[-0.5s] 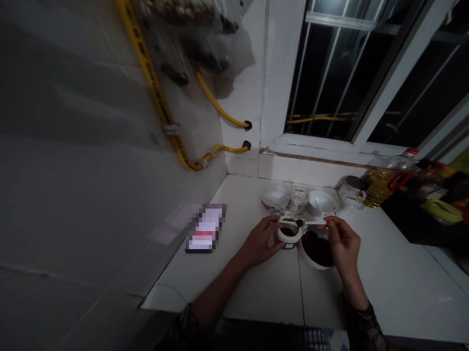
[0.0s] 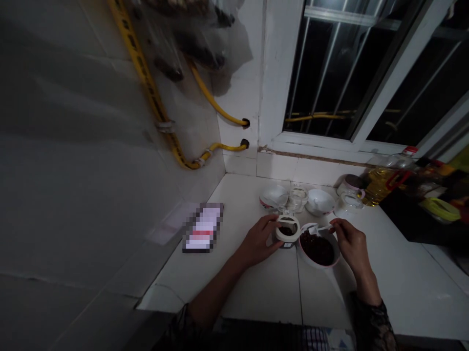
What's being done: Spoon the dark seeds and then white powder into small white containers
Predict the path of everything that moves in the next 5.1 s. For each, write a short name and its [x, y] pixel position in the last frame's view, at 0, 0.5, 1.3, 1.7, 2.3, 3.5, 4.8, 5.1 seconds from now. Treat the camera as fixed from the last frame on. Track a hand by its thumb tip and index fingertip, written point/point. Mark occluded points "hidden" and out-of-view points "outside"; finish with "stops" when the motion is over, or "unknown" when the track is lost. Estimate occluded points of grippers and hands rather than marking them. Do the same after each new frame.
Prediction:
small white plastic spoon: [322, 229] [316, 237] [321, 236] [322, 234] [297, 229] [318, 237] [323, 229] [295, 229]
right hand: [333, 222]/[330, 224] [323, 226]/[320, 230] [333, 227]/[331, 229] [333, 226]/[332, 228] [310, 230]/[301, 230] [328, 227]/[324, 231] [334, 219]/[331, 222] [306, 229]/[300, 231]

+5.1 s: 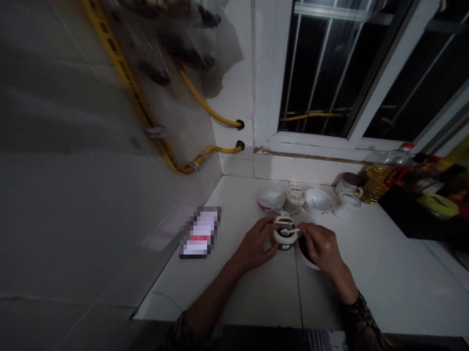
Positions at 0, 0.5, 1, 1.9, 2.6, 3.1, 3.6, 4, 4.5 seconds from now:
small white plastic spoon: [292, 231] [313, 241] [320, 238] [311, 222] [310, 240] [318, 237] [318, 234] [314, 223] [318, 224]
right hand: [304, 231]/[298, 233] [317, 230]/[314, 236] [329, 226]/[326, 229] [325, 217]/[320, 220] [319, 229]/[314, 235] [327, 225]/[324, 230] [331, 225]/[328, 228] [329, 214]/[325, 219] [333, 219]/[327, 221]

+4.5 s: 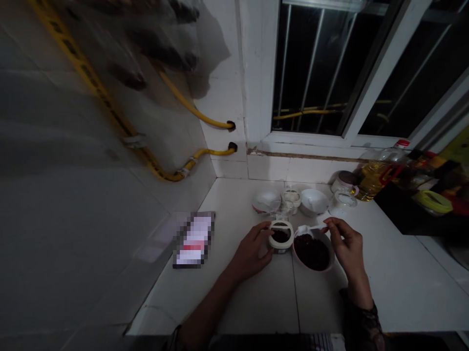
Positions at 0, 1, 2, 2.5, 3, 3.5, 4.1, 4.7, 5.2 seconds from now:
small white plastic spoon: [314, 227] [314, 239] [318, 227] [311, 241] [310, 245] [313, 241] [291, 231] [310, 237] [315, 238]
right hand: [328, 222]/[323, 224] [324, 227]/[321, 231] [333, 222]/[327, 221] [318, 229]/[315, 235] [316, 232]/[314, 238] [323, 232]/[319, 234] [304, 232]/[296, 232] [320, 230]/[312, 231] [324, 228]/[322, 231]

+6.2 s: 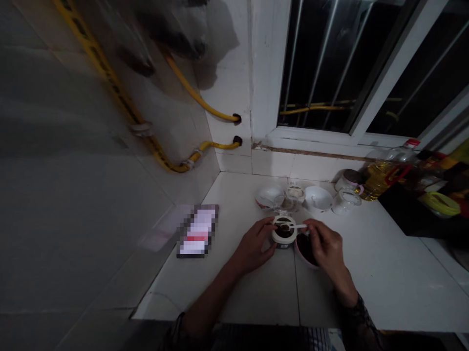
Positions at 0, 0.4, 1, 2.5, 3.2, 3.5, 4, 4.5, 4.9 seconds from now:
small white plastic spoon: [297, 226] [321, 225] [311, 237] [320, 230] [313, 237] [310, 240] [317, 237] [303, 224] [321, 225]
right hand: [308, 226]/[301, 226] [335, 221]/[329, 221] [319, 227]/[315, 232] [332, 223]/[325, 223] [321, 227]/[317, 232] [318, 229]/[313, 234] [328, 229]/[324, 230] [320, 223]/[312, 222] [334, 221]/[327, 221]

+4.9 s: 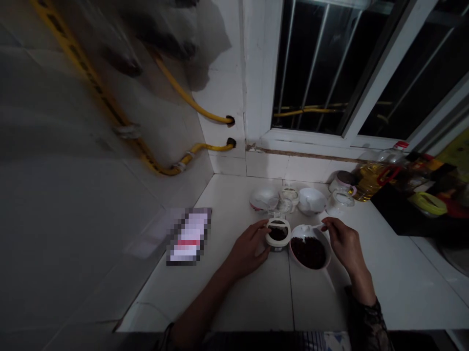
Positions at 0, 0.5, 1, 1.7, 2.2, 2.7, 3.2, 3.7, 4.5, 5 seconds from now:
small white plastic spoon: [315, 227] [308, 239] [312, 238] [291, 229] [313, 231] [309, 237] [310, 238] [305, 224] [304, 240] [310, 240]
right hand: [328, 223]/[321, 223] [314, 229]/[309, 233] [321, 228]/[317, 231] [304, 230]/[295, 229] [325, 225]/[319, 225] [314, 230]/[312, 234] [321, 230]/[317, 232] [321, 219]/[316, 221] [314, 230]/[307, 232] [318, 230]/[315, 232]

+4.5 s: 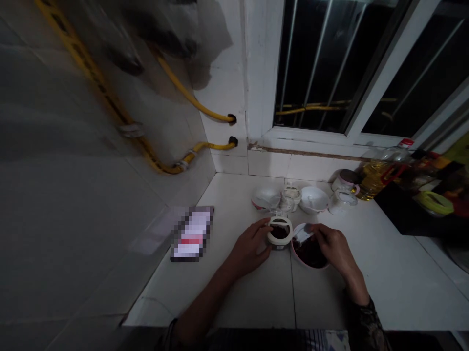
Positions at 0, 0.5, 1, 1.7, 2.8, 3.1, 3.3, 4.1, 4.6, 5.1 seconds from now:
small white plastic spoon: [306, 239] [311, 238] [315, 236] [300, 229] [314, 238] [313, 236] [313, 234] [311, 227] [307, 239] [313, 242]
right hand: [316, 229]/[309, 231] [320, 228]/[317, 231] [324, 229]/[321, 230] [316, 229]/[306, 228] [323, 228]/[320, 231] [324, 227]/[321, 229] [325, 226]/[323, 228] [328, 226]/[321, 225] [315, 230]/[310, 235] [323, 232]/[319, 237]

